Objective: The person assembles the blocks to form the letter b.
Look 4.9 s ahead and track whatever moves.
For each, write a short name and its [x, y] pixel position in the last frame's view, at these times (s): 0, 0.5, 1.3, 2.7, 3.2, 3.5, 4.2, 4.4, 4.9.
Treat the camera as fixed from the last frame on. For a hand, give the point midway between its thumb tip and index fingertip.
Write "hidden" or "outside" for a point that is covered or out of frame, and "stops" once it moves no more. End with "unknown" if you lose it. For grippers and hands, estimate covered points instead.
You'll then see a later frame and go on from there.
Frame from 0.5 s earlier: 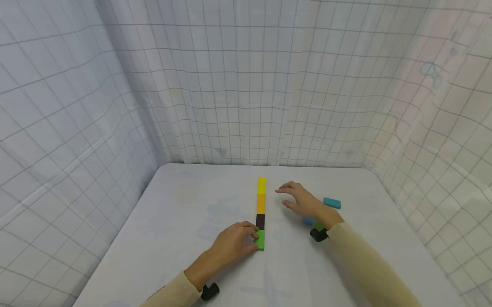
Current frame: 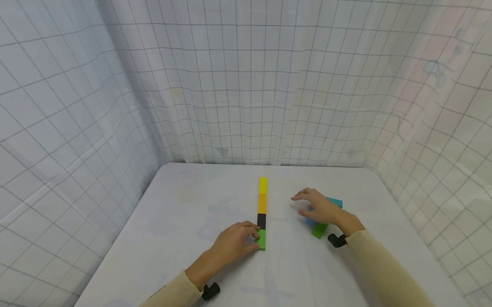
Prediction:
light blue block: [310, 221] [310, 221] [310, 221] [307, 216] [305, 216] [305, 216] [301, 214] [299, 215] [294, 211]
right hand: [286, 206] [298, 213] [299, 217] [297, 216] [296, 216] [296, 216] [293, 215] [291, 214] [285, 212]

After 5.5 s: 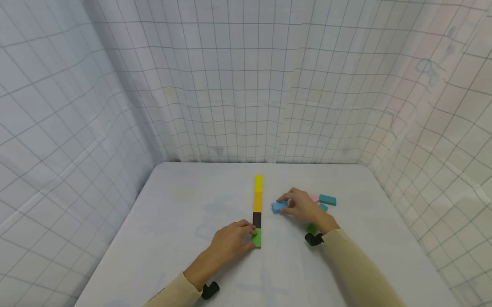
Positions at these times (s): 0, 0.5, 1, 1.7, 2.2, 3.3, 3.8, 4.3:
light blue block: [280, 206] [273, 205] stops
right hand: [271, 207] [264, 205] [262, 205] [261, 204] [261, 203] [270, 202] [283, 203] [294, 201]

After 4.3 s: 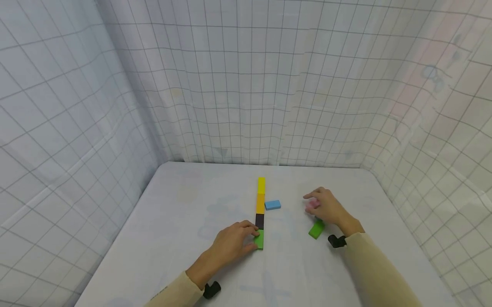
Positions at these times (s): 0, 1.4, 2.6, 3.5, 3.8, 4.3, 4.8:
pink block: [312, 204] [313, 205] [308, 207] [300, 207] [297, 207] [293, 207] [291, 206]
right hand: [297, 204] [301, 207] [297, 208] [288, 208] [286, 209] [282, 207] [280, 206]

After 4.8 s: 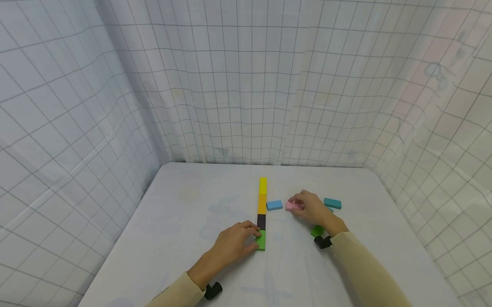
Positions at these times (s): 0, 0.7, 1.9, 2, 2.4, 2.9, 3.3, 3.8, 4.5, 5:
right hand: [282, 206] [280, 206] [279, 206] [279, 205] [280, 206] [284, 206] [288, 207] [292, 212] [302, 220] [307, 227]

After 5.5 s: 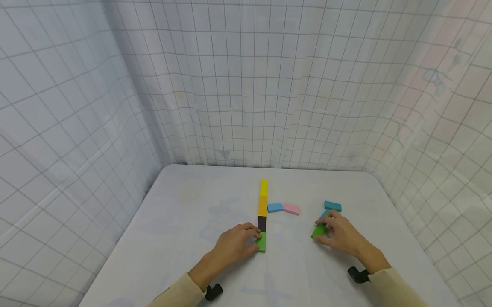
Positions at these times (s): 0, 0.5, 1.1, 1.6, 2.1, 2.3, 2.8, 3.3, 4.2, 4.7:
green block: [318, 231] [316, 232] [315, 231] [312, 230] [308, 227] [306, 226] stops
right hand: [306, 233] [304, 233] [304, 233] [303, 231] [298, 228] [296, 227] stops

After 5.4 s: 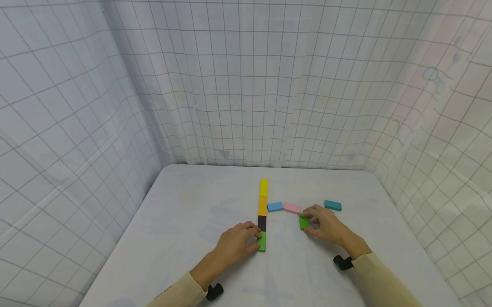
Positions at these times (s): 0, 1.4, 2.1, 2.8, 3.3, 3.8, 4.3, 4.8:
right hand: [294, 224] [298, 223] [308, 221] [312, 220] [314, 219] stops

